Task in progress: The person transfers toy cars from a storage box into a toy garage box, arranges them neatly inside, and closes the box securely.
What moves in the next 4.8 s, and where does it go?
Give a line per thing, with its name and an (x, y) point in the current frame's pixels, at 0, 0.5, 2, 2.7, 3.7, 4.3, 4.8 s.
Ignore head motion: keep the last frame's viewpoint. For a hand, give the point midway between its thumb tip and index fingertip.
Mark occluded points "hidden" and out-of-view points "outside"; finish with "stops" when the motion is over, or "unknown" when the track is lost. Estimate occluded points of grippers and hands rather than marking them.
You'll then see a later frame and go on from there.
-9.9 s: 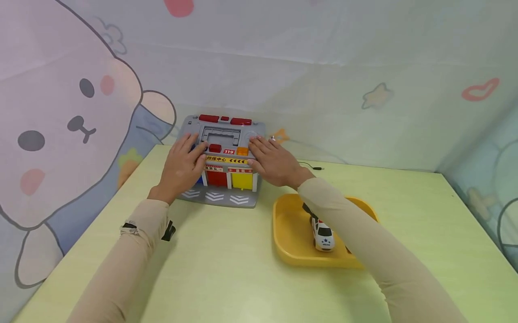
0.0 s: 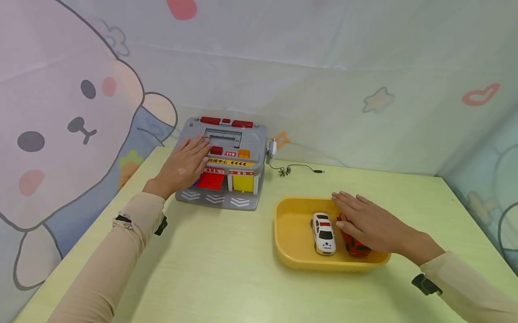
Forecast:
red toy fire truck: (355, 244) (355, 244) (353, 233) (351, 234) (350, 225) (342, 216) (325, 213)
right hand: (327, 209) (334, 218) (338, 233) (337, 235) (337, 232) (332, 224) (315, 221)

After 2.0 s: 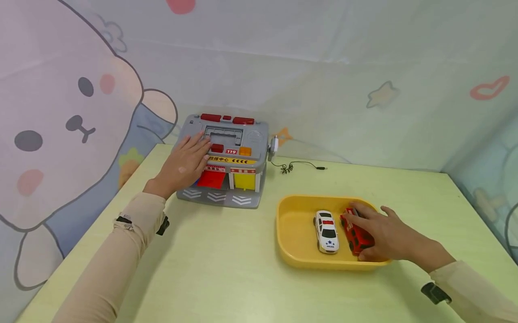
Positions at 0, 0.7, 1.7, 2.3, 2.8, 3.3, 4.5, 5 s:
red toy fire truck: (357, 233) (355, 234) (354, 225) (347, 216) (329, 213) (310, 211) (264, 213) (252, 211)
right hand: (341, 231) (340, 234) (340, 230) (335, 222) (318, 220) (299, 217) (257, 217) (246, 217)

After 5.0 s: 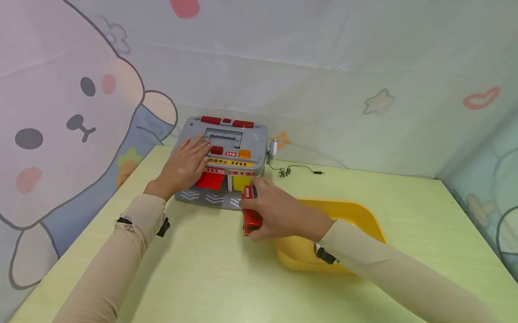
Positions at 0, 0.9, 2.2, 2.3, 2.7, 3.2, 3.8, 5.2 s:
red toy fire truck: (251, 212) (233, 209) (218, 213) (218, 213) (217, 212) (215, 210) (211, 207) (210, 201)
right hand: (244, 218) (227, 214) (214, 214) (214, 214) (214, 212) (211, 210) (209, 206) (209, 200)

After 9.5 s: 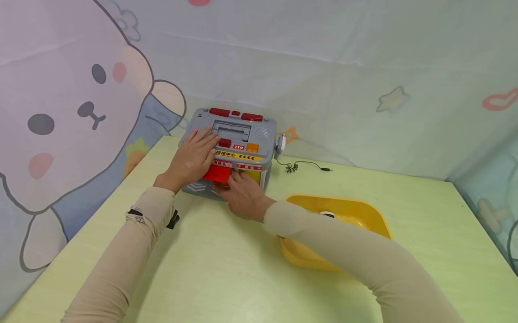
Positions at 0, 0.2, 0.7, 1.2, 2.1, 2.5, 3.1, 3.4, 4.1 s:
right hand: (223, 192) (222, 191) (222, 192) (223, 189) (231, 190) (234, 190) (231, 189) (230, 194) (230, 200)

